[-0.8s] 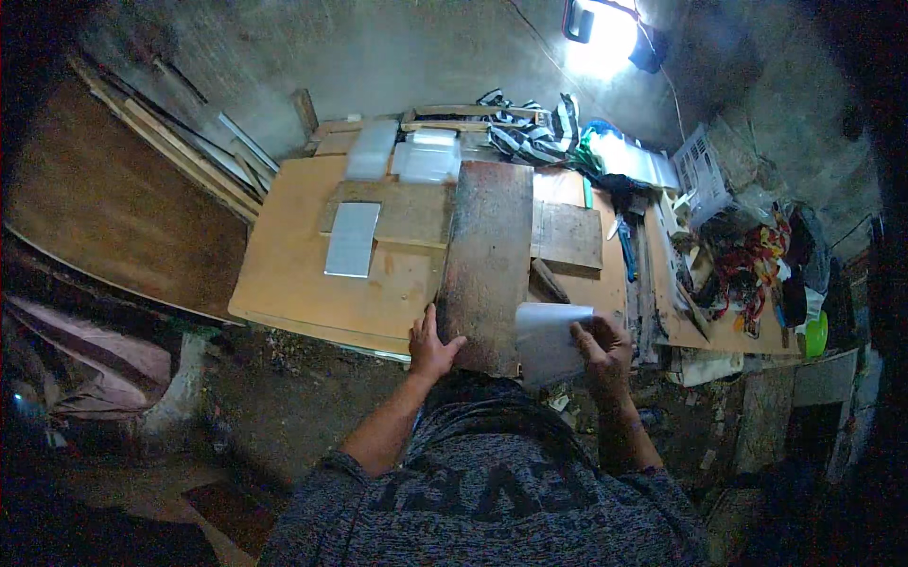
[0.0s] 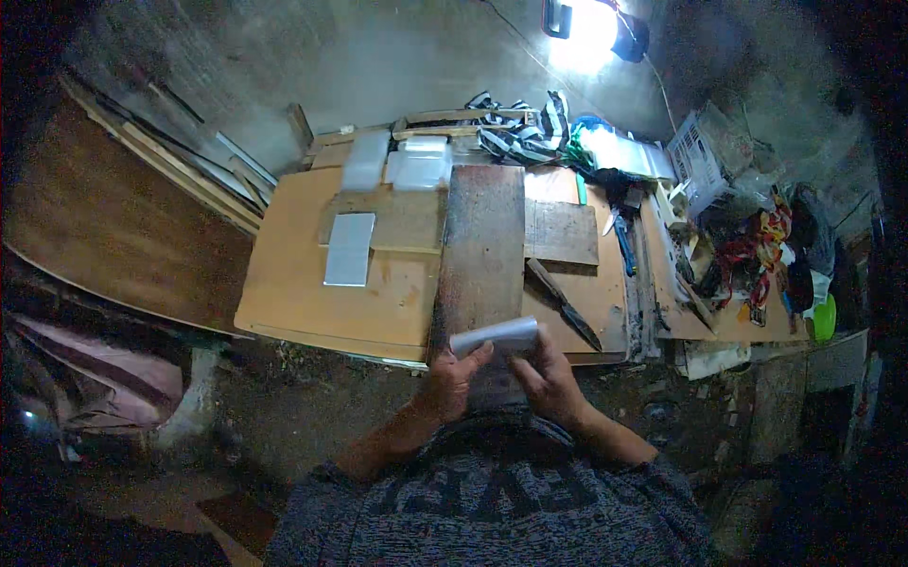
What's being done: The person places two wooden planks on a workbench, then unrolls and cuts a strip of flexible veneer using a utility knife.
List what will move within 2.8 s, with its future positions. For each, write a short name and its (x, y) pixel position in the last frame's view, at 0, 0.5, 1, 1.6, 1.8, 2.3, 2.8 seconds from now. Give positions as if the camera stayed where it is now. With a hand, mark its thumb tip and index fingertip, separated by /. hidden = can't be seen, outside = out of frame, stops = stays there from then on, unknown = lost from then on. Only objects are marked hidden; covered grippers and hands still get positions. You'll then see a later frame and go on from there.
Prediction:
translucent flexible plastic strip: (494, 344) (463, 331) (475, 325) (495, 358) (491, 363) (489, 325) (494, 313)
left hand: (488, 342)/(496, 336) (392, 309)/(422, 292) (381, 306)/(389, 297) (377, 359)/(366, 353) (382, 358)/(381, 356) (425, 313)/(426, 297) (459, 280)/(461, 266)
right hand: (517, 354)/(522, 330) (522, 350)/(528, 331) (553, 348)/(549, 347) (613, 338)/(613, 345) (612, 335)/(605, 336) (558, 313)/(580, 271) (512, 269)/(508, 257)

